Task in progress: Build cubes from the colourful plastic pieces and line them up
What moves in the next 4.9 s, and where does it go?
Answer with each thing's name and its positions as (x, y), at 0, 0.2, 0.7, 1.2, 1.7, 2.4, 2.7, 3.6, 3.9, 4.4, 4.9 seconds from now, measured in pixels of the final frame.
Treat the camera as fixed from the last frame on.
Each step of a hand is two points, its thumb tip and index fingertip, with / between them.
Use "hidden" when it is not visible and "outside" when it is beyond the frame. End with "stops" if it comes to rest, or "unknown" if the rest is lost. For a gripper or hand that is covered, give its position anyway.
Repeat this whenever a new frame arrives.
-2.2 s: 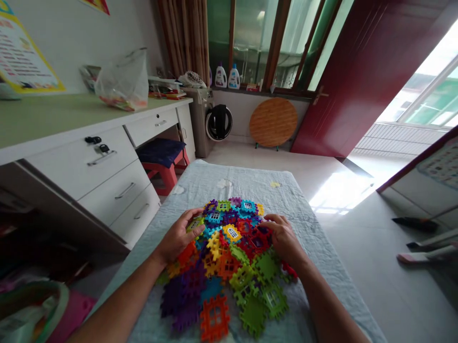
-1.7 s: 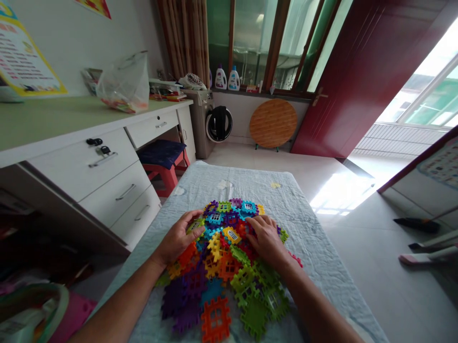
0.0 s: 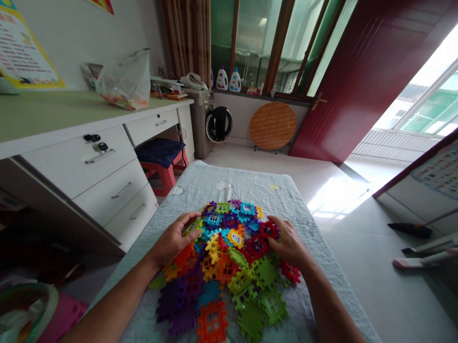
red square frame piece: (269, 230) (268, 230) (268, 230) (268, 230) (289, 201) (284, 198) (282, 198) (292, 198) stops
left hand: (200, 231)/(201, 215) (200, 231)/(202, 216) (206, 210)/(205, 207) (202, 206)/(202, 203) (202, 207)/(203, 204) (202, 209)/(203, 204) (203, 209)/(204, 205) (204, 209)/(204, 205) (203, 209)/(204, 205) (206, 209)/(205, 203) (212, 220)/(214, 207)
right hand: (273, 238)/(267, 219) (268, 237)/(267, 220) (266, 236)/(267, 219) (265, 236)/(266, 219) (286, 208)/(287, 193) (283, 205)/(279, 197) (283, 206)/(279, 197) (295, 207)/(288, 195) (295, 206)/(289, 196) (301, 187)/(301, 180) (257, 222)/(251, 209)

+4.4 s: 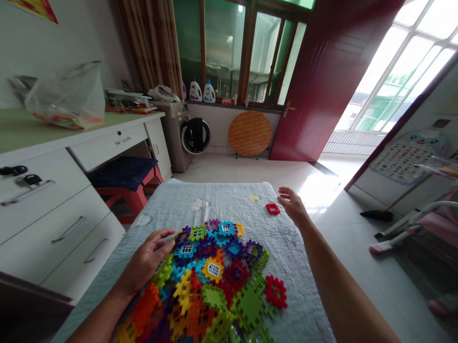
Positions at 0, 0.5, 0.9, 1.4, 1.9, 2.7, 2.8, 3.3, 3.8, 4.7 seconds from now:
light blue square frame piece: (226, 229) (226, 229) (228, 240) (229, 241) (245, 225) (249, 230) stops
yellow solid square piece: (239, 230) (238, 234) (248, 251) stops
left hand: (174, 242)/(175, 232) (182, 254)/(186, 235) (182, 253)/(185, 239) (180, 252)/(183, 239) (179, 251)/(182, 240) (180, 252)/(183, 240) (180, 251)/(183, 240) (180, 252)/(183, 240) (180, 253)/(183, 241) (176, 246)/(182, 241)
right hand: (277, 198)/(277, 189) (236, 244)/(229, 230) (242, 243)/(241, 246) (236, 246)/(227, 242) (249, 224)/(247, 215) (251, 226)/(250, 219) (241, 235)/(237, 227) (232, 258)/(224, 241) (255, 233)/(246, 219) (248, 236)/(248, 223)

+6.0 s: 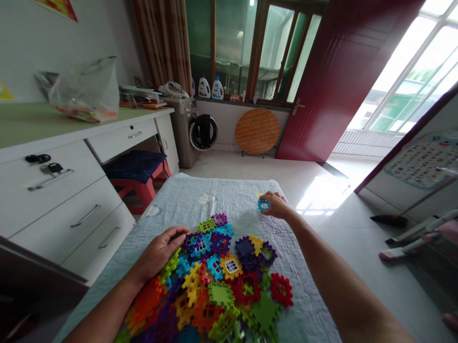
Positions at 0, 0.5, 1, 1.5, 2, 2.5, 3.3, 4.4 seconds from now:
magenta window piece: (220, 219) (220, 219) (220, 219) (220, 219) (220, 219) (217, 218) (245, 226) (246, 225)
right hand: (263, 213)/(259, 201) (269, 210)/(265, 197) (266, 213)/(260, 202) (269, 206)/(265, 194) (265, 212)/(262, 201) (213, 226)/(207, 215) (245, 229)/(238, 220) (246, 234)/(242, 222)

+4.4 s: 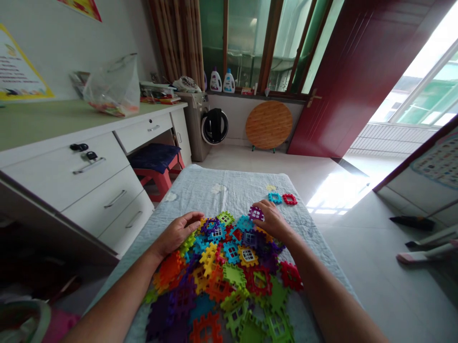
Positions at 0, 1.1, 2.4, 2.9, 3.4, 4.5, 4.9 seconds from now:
purple solid square piece: (252, 235) (252, 235) (252, 235) (254, 221) (255, 223) (259, 224) (257, 219)
right hand: (256, 222)/(252, 210) (275, 238)/(270, 230) (255, 246)/(250, 233) (259, 217)/(254, 218) (261, 239)/(262, 232) (256, 236)/(263, 224) (256, 226)/(265, 219)

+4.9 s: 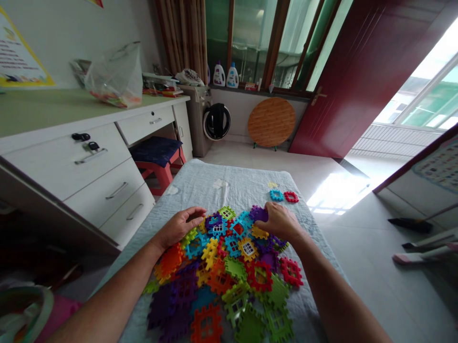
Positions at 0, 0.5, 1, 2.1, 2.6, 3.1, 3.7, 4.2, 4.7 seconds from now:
purple solid square piece: (259, 215) (256, 213) (267, 191) (259, 192) stops
dark purple square frame piece: hidden hidden (279, 237) (279, 237) (279, 237) (280, 234) (280, 229) (271, 225) (268, 225)
yellow solid square piece: (260, 232) (260, 232) (260, 232) (260, 232) (260, 232) (260, 232) (260, 232) (260, 232) (276, 239)
right hand: (257, 222)/(267, 216) (252, 219)/(262, 214) (265, 198)/(267, 188) (261, 200)/(258, 191) (256, 207)/(255, 200) (255, 221)/(249, 214) (283, 241)/(277, 228) (267, 228)/(264, 219) (277, 253)/(276, 241)

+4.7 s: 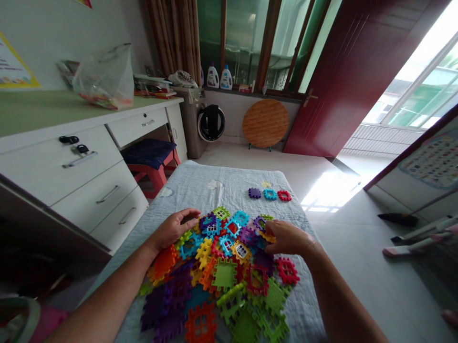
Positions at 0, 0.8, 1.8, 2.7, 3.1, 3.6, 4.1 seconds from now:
right hand: (270, 250)/(269, 238) (266, 243)/(267, 235) (270, 231)/(267, 225) (256, 228)/(260, 219) (255, 228)/(259, 219) (253, 226)/(255, 214) (252, 226)/(255, 213)

